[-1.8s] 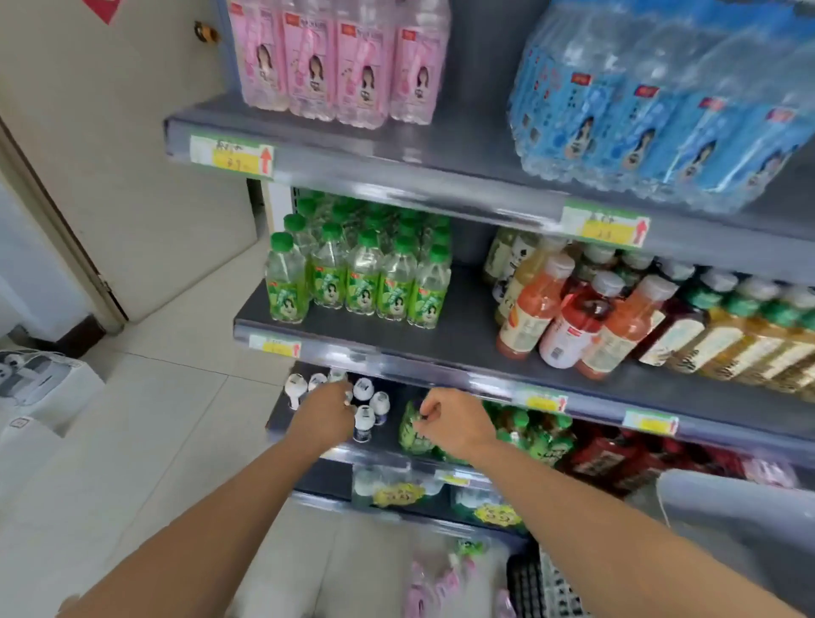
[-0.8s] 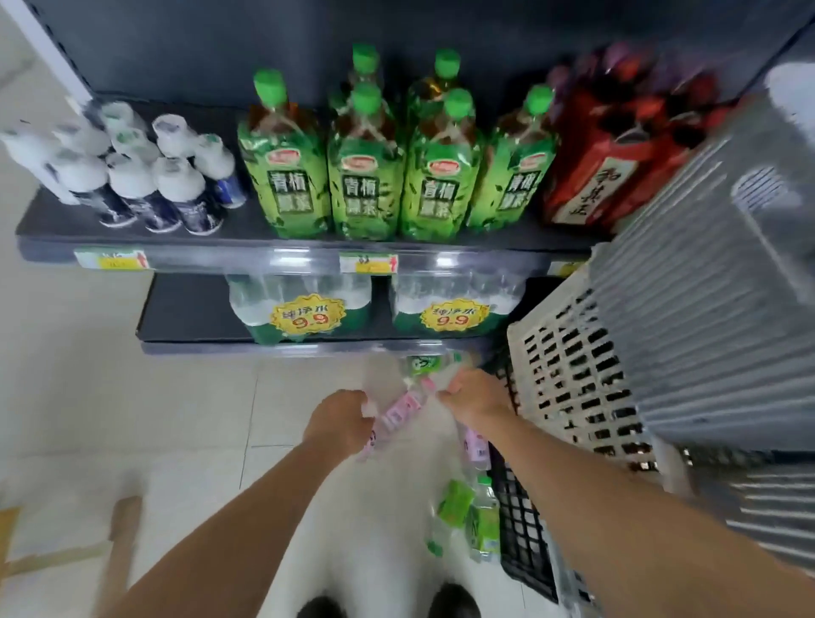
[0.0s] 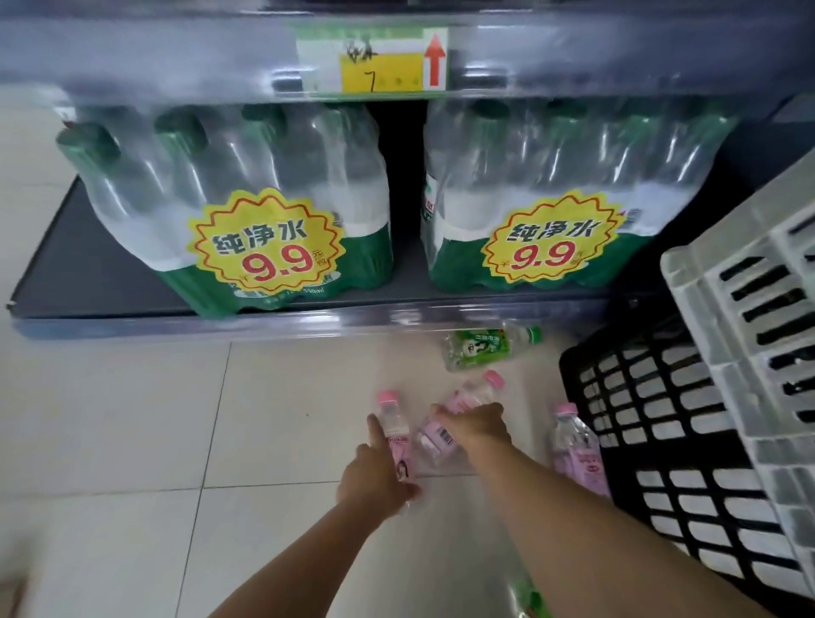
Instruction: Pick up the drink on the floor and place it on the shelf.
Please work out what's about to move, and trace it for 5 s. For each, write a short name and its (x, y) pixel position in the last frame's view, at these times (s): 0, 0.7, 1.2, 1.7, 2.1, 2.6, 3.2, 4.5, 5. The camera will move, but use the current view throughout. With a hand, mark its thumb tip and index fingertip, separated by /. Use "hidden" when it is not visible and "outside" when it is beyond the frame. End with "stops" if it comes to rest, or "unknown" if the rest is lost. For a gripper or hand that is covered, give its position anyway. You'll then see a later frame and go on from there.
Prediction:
pink peach soda bottle: (397, 443) (386, 397) hidden hidden hidden hidden hidden hidden hidden
pink peach soda bottle: (456, 415) (490, 331) hidden hidden hidden hidden hidden hidden hidden
left hand: (420, 487)/(367, 413) (381, 517)/(395, 383) unknown
right hand: (432, 403)/(477, 416) (494, 387)/(456, 342) unknown

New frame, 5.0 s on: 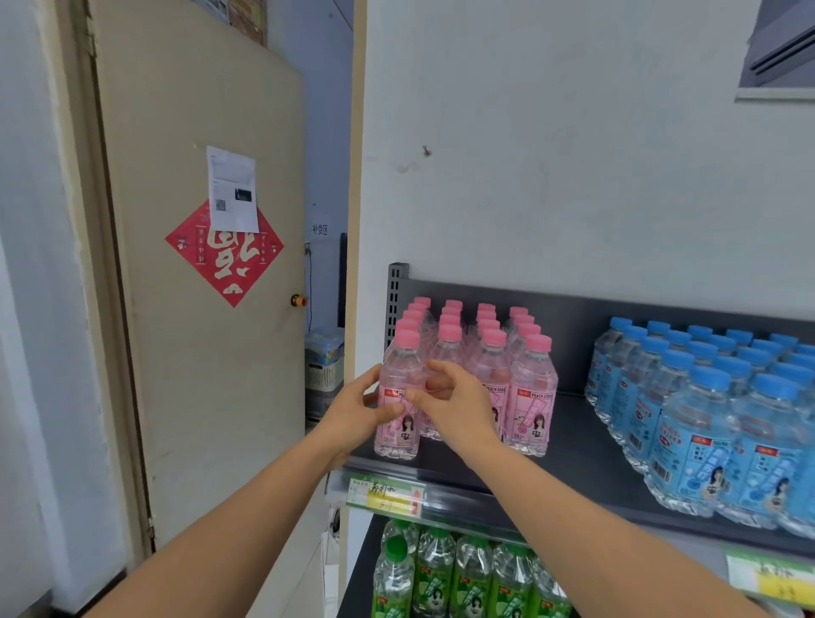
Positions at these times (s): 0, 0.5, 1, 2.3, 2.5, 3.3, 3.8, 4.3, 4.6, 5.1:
left hand: (410, 407)/(404, 368) (403, 413)/(404, 376) (429, 538)/(433, 512) outside outside outside outside outside outside outside
right hand: (405, 387)/(423, 359) (437, 406)/(444, 385) (555, 588)/(552, 590) outside outside outside outside outside outside outside

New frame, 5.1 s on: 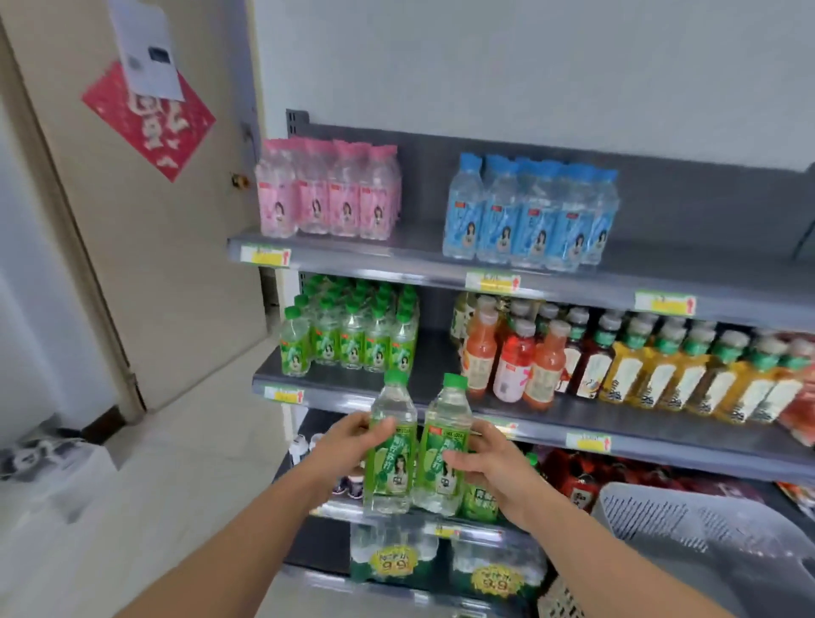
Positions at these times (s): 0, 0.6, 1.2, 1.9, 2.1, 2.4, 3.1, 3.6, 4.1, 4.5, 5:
green-label soda bottle: (391, 446) (339, 348) (273, 333) (271, 339) (277, 343) (302, 343) (348, 347) stops
green-label soda bottle: (444, 447) (397, 342) (339, 334) (318, 345) stops
left hand: (397, 417)/(387, 418) (343, 321)/(329, 330) (276, 319)/(277, 326) (271, 324)/(275, 334) (280, 328)/(281, 335) (305, 335)/(303, 333) (300, 347)/(273, 320) (295, 344)/(289, 330) (300, 369)/(288, 357) (359, 467)/(356, 459) (447, 579)/(445, 569)
right hand: (438, 459)/(449, 424) (393, 362)/(405, 332) (337, 352)/(355, 327) (315, 363)/(331, 336) (312, 361)/(327, 338) (310, 314)/(314, 317) (337, 334)/(358, 326) (334, 334)/(355, 329) (363, 363)/(371, 359) (441, 475)/(447, 478) (499, 607)/(506, 603)

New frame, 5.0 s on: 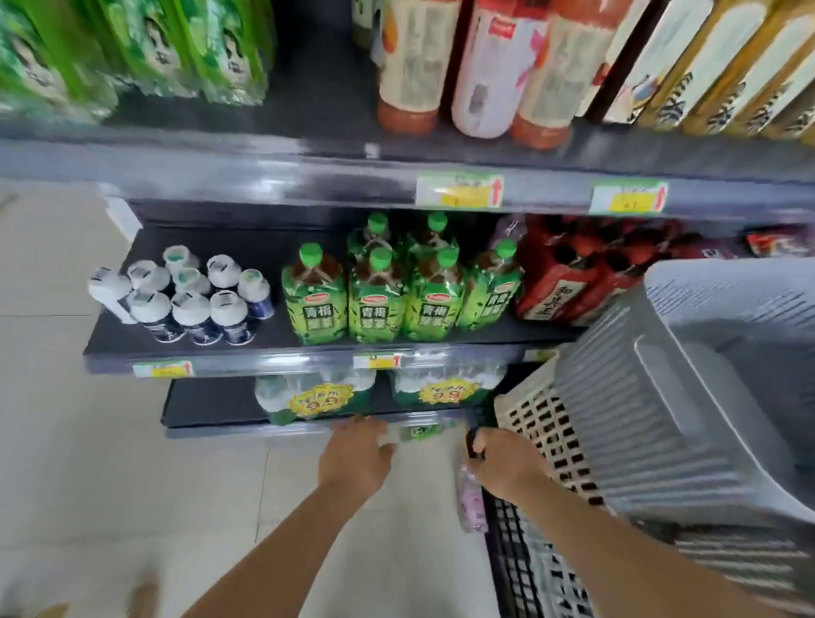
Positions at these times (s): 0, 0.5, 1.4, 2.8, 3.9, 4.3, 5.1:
pink peach soda bottle: (471, 499) (471, 499) (455, 487) (431, 460) hidden hidden outside
green-label soda bottle: (422, 431) (422, 431) (418, 443) (394, 463) outside outside outside
left hand: (390, 434)/(385, 418) (422, 466)/(413, 452) (399, 465)/(408, 449) (416, 481)/(393, 460) (182, 94)/(195, 80) outside outside
right hand: (465, 451)/(472, 439) (464, 493)/(475, 489) (441, 494)/(452, 474) (426, 477)/(422, 456) (321, 157)/(317, 88) outside (183, 1)/outside

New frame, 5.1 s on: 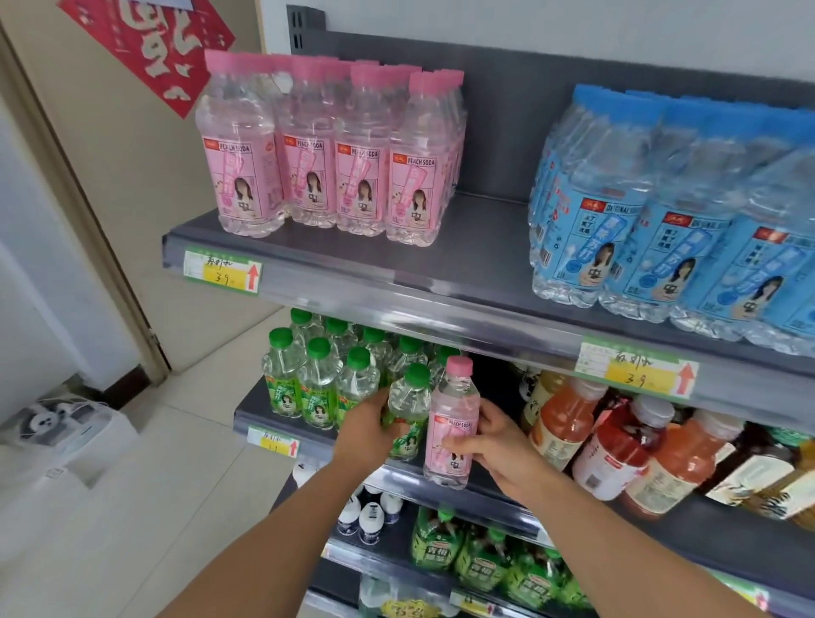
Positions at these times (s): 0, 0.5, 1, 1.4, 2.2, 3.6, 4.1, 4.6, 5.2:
pink peach soda bottle: (452, 424) (438, 424) (435, 427) (419, 441) (419, 445) (282, 148) (294, 171) (273, 163) (289, 171)
green-label soda bottle: (407, 414) (389, 389) stops
left hand: (407, 421)/(392, 386) (368, 417)/(379, 391) (337, 413)/(343, 398) (300, 419)/(254, 376) (289, 412)/(274, 386) (200, 185)/(199, 169) (222, 187)/(200, 156) (254, 202)/(237, 165) (257, 199)/(238, 170)
right hand: (442, 455)/(451, 405) (433, 452)/(433, 405) (428, 457)/(428, 411) (410, 470)/(407, 426) (413, 476)/(415, 427) (258, 168)/(305, 117) (272, 180)/(324, 151) (278, 174)/(333, 148) (297, 195)/(318, 163)

